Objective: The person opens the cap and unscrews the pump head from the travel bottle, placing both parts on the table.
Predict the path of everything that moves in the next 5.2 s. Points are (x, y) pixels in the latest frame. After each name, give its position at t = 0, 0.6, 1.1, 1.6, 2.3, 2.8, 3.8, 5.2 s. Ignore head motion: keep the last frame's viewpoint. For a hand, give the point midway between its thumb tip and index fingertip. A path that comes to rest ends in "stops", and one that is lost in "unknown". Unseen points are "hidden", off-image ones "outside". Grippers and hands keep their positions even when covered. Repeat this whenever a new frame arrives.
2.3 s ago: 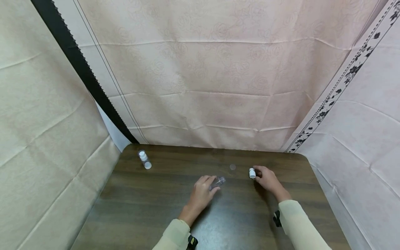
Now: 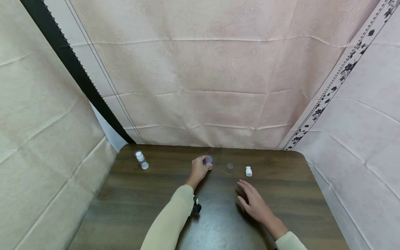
left hand: (209, 161) (210, 161) (205, 161) (196, 165) (183, 168) (168, 171) (140, 169) (141, 162)
right hand: (237, 189) (238, 190) (237, 186) (233, 181) (220, 180) (210, 179) (193, 181) (181, 182)

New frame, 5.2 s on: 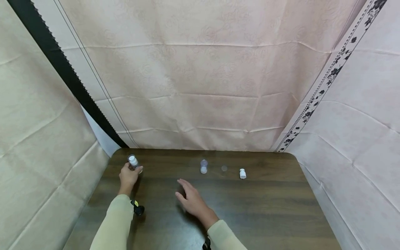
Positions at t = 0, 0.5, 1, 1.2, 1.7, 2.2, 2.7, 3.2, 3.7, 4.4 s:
small clear plastic bottle: (136, 167) (136, 167) (138, 167) (141, 168) (148, 166) (158, 165) (171, 167) (186, 170) (199, 176) (208, 179)
white pump head: (133, 161) (133, 161) (135, 161) (140, 161) (149, 157) (162, 157) (179, 159) (195, 166) (209, 174) (216, 179)
clear plastic cap: (132, 159) (132, 159) (134, 158) (139, 158) (150, 155) (164, 154) (181, 157) (198, 165) (212, 174) (220, 179)
left hand: (135, 166) (135, 165) (137, 165) (140, 165) (149, 163) (160, 163) (174, 164) (187, 170) (199, 175) (206, 178)
right hand: (175, 186) (176, 184) (180, 181) (184, 179) (193, 176) (199, 173) (206, 169) (209, 168) (210, 171) (214, 178)

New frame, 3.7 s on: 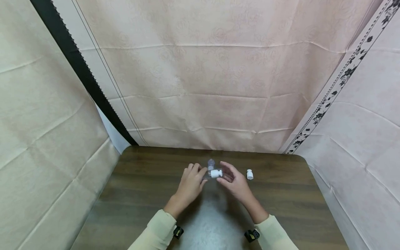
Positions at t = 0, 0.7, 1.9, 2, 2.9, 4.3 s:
small clear plastic bottle: (206, 175) (214, 178) (220, 184) (221, 184) (222, 188) (213, 186)
white pump head: (216, 174) (223, 178) (229, 184) (230, 184) (232, 188) (223, 183)
clear plastic cap: (219, 173) (226, 178) (233, 184) (234, 184) (235, 187) (237, 182)
left hand: (206, 174) (212, 178) (219, 182) (220, 184) (222, 187) (214, 186)
right hand: (217, 171) (221, 178) (227, 183) (227, 184) (229, 187) (234, 183)

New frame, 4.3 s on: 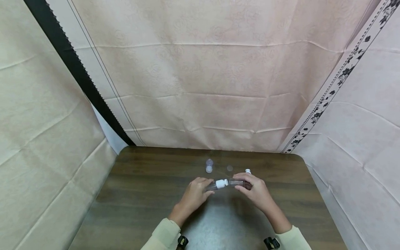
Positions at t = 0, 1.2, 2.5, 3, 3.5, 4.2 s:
white pump head: (221, 183) (215, 178) (213, 178) (216, 180) (219, 181) (226, 186)
right hand: (233, 183) (230, 179) (225, 183) (228, 181) stops

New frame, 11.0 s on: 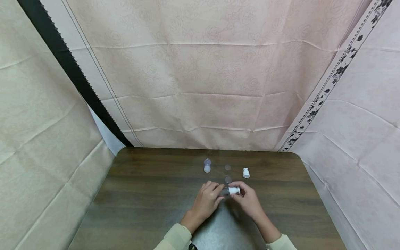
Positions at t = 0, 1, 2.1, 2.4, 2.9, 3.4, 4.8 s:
white pump head: (234, 190) (235, 191) (234, 189) (234, 189) (234, 188) (234, 186) (245, 178)
right hand: (228, 190) (229, 190) (230, 185) (231, 187) (231, 187) (230, 185) (243, 178)

